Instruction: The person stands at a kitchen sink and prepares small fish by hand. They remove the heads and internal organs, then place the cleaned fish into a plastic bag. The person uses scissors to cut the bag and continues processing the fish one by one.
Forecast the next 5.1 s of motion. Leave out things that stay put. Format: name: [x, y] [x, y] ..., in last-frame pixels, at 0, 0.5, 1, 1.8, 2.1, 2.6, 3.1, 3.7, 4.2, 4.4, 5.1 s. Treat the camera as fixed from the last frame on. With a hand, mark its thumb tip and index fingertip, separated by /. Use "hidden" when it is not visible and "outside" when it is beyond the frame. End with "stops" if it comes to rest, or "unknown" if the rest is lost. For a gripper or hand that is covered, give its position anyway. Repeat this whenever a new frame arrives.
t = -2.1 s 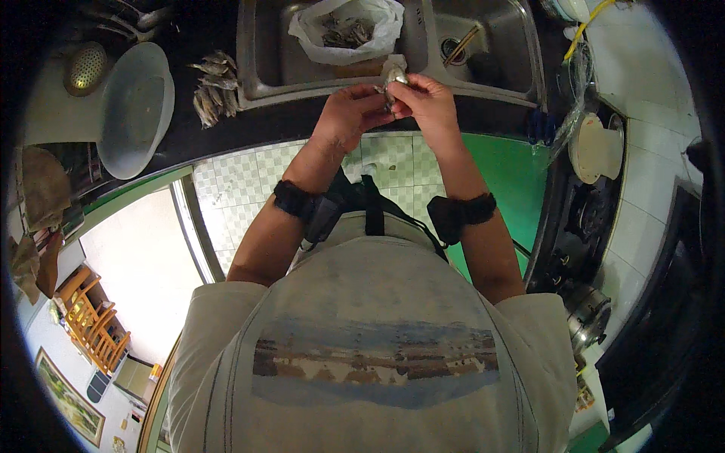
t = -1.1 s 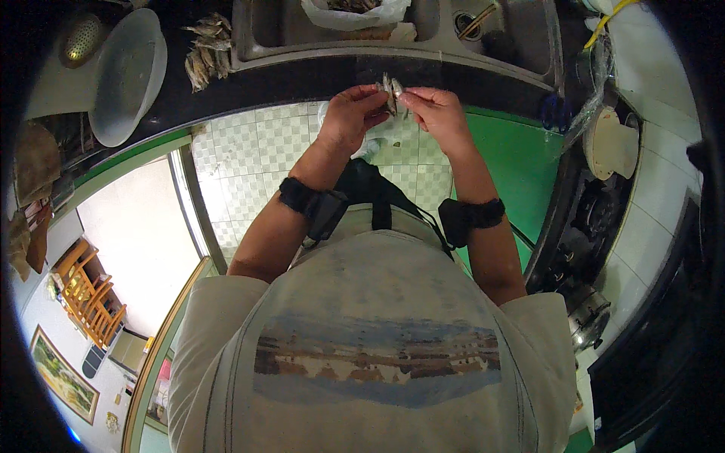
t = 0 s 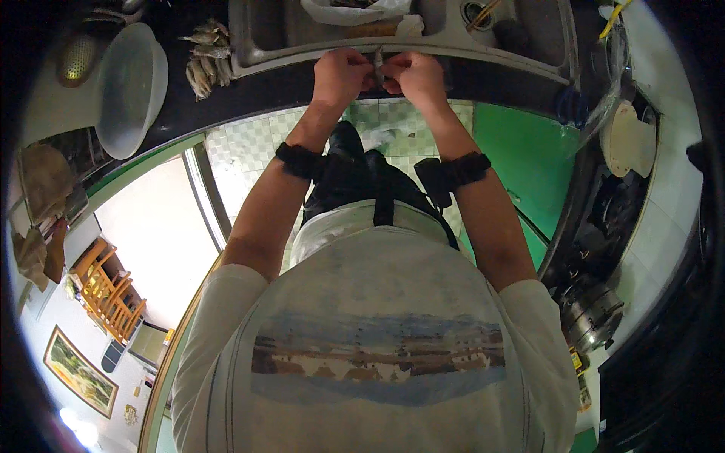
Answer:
small clear plastic wrap piece: [391, 86] [391, 86] [391, 86] [432, 78] [430, 83] [424, 80] [422, 81] [422, 78] [435, 76] stops
left hand: [369, 68]/[367, 68] [343, 60]/[346, 51] [353, 64]/[363, 63] [360, 64]/[383, 71] [358, 60]/[382, 68] [366, 62]/[376, 62] [352, 60]/[364, 62] [365, 57]/[368, 56] [371, 61]/[378, 60] [370, 60]/[376, 58] [358, 59]/[367, 58]
right hand: [383, 67]/[386, 67] [383, 69]/[387, 68] [384, 74]/[393, 66] [380, 78]/[391, 72] [365, 87]/[384, 77] [370, 85]/[380, 78] [371, 83]/[378, 79] [376, 81]/[382, 78] [370, 86]/[376, 80] [362, 85]/[376, 78] [372, 77]/[379, 75]

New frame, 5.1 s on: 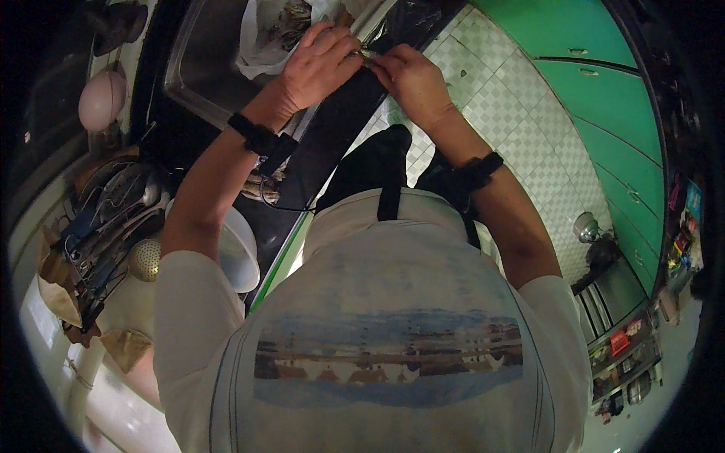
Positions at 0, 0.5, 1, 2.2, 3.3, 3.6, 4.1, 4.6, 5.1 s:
bunch of small silver fish: [367, 58] [367, 57] [373, 61] [376, 70] [376, 61] [376, 64] [375, 59] [376, 59] [371, 54]
left hand: [349, 68]/[355, 61] [359, 65]/[368, 46] [360, 62]/[366, 55] [365, 63]/[369, 59] [359, 66]/[369, 60] [367, 59]/[368, 53] [368, 62]/[373, 51] [371, 49]/[368, 46] [362, 47]/[371, 40]
right hand: [376, 69]/[379, 61] [381, 67]/[381, 60] [380, 67]/[379, 59] [379, 77]/[382, 65] [385, 70]/[383, 63] [381, 75]/[382, 60] [384, 64]/[386, 59] [391, 63]/[390, 52] [386, 67]/[388, 58]

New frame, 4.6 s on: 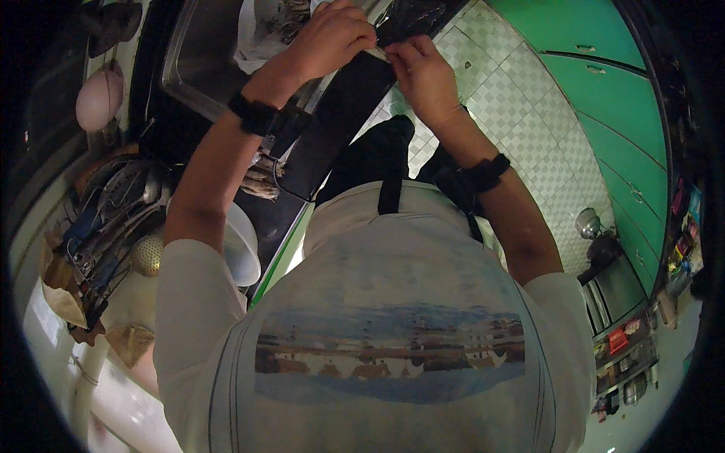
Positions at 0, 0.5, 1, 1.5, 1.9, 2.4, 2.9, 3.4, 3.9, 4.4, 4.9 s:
bunch of small silver fish: [377, 53] [372, 48] [386, 47] [389, 47] [389, 49] [392, 53] [391, 52] [391, 54] [386, 48] [384, 46] [381, 38]
left hand: [372, 43]/[369, 40] [363, 42]/[371, 34] [369, 48]/[377, 42] [375, 43]/[377, 40] [371, 50]/[379, 43] [365, 52]/[378, 47] [368, 54]/[378, 47] [372, 53]/[379, 49] [376, 48]/[379, 43] [382, 39]/[381, 34] [383, 27]/[386, 24]
right hand: [393, 58]/[392, 46] [387, 62]/[390, 52] [399, 48]/[405, 34] [393, 59]/[397, 41] [395, 61]/[402, 47] [410, 61]/[410, 49] [403, 50]/[406, 44] [401, 51]/[401, 43] [392, 56]/[394, 46] [396, 51]/[396, 41] [392, 54]/[400, 47]

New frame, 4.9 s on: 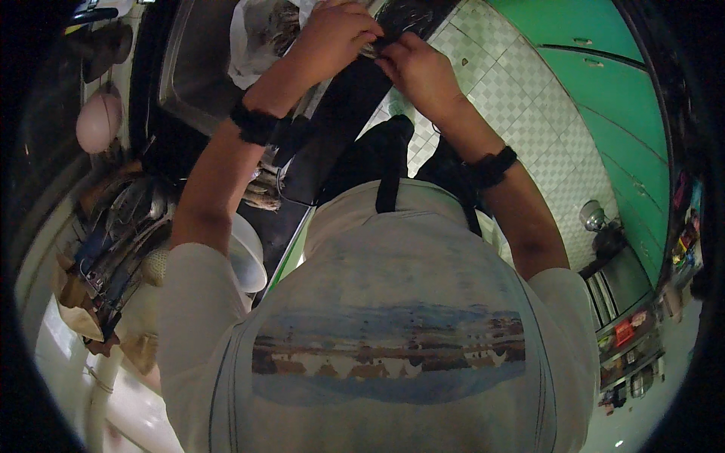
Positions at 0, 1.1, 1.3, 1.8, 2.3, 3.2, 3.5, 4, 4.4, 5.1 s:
bunch of small silver fish: [369, 50] [374, 49] [374, 51] [384, 48] [388, 43] [392, 21] [384, 21] [389, 24] [319, 53] [270, 141]
small clear plastic wrap piece: [398, 24] [398, 22] [397, 21] [392, 30] [390, 35] [392, 21] [384, 21] [389, 24] [319, 53] [270, 141]
left hand: [370, 39]/[373, 35] [370, 44]/[374, 38] [370, 40]/[376, 35] [368, 44]/[374, 39] [372, 44]/[383, 37] [380, 29]/[389, 25] [370, 30]/[373, 24] [378, 29]/[384, 22] [320, 62]/[317, 59] [259, 149]/[261, 136]
right hand: [382, 65]/[389, 58] [386, 55]/[388, 46] [384, 59]/[385, 50] [392, 49]/[395, 40] [402, 44]/[401, 36] [394, 27]/[403, 18] [399, 29]/[405, 21] [396, 22]/[396, 20] [339, 46]/[334, 40] [276, 129]/[273, 123]

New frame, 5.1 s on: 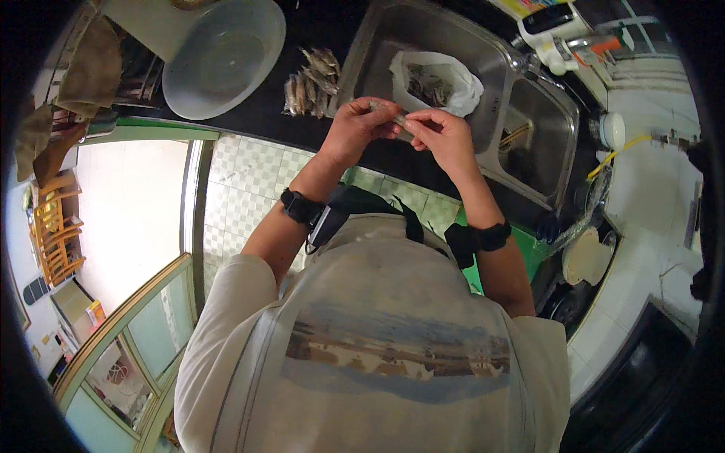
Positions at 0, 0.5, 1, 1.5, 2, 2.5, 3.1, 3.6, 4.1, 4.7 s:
bunch of small silver fish: [393, 117] [325, 79] hidden hidden hidden hidden hidden hidden hidden hidden
large clear plastic wrap sheet: [589, 210] [589, 210] [589, 210] [589, 210] [569, 223] [587, 233] [574, 213] [544, 203] [541, 223] [545, 223]
small clear plastic wrap piece: [393, 117] [325, 79] hidden hidden hidden hidden hidden hidden hidden hidden
left hand: [388, 109]/[394, 108] [276, 90]/[281, 86] [316, 105]/[321, 102] [436, 118]/[434, 117] [527, 203]/[523, 197] [553, 232]/[544, 231] [551, 197]/[550, 197] [522, 171]/[516, 169] [519, 193]/[510, 195] [544, 194]/[544, 194]
right hand: [407, 124]/[406, 119] [339, 89]/[341, 87] [436, 124]/[442, 116] [539, 239]/[539, 239] [545, 253]/[545, 255] [574, 260]/[571, 257] [566, 239]/[563, 239] [532, 232]/[529, 231] [523, 252]/[520, 249] [496, 240]/[490, 236]

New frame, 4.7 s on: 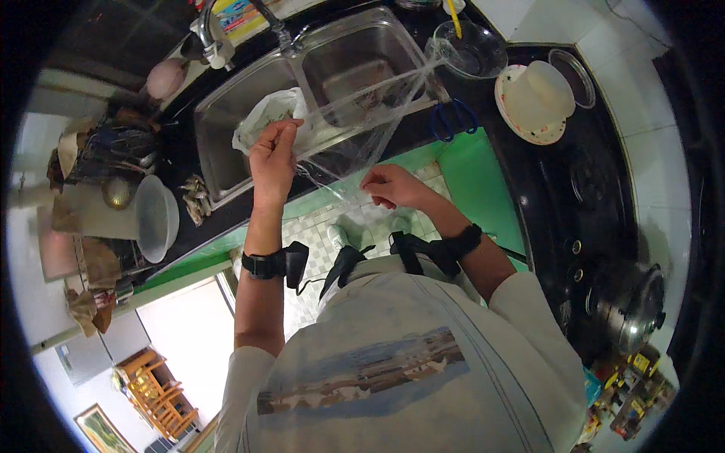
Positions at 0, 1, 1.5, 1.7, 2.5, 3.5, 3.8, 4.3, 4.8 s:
large clear plastic wrap sheet: [362, 130] [318, 52] [119, 201] [141, 215] [203, 230] [221, 195] [235, 208] [244, 200] [237, 185]
left hand: [293, 126]/[303, 123] [258, 75]/[254, 70] [88, 287]/[64, 205] [141, 291]/[120, 214] [153, 269]/[148, 241] [152, 232]/[171, 195] [184, 248]/[194, 209] [208, 236]/[205, 224] [175, 211]/[176, 211]
right hand: [366, 187]/[364, 188] [346, 79]/[347, 30] [61, 201]/[63, 190] [76, 212]/[76, 202] [158, 161]/[164, 157] [194, 121]/[197, 118] [199, 127]/[202, 126] [215, 124]/[219, 120] [237, 113]/[242, 111]

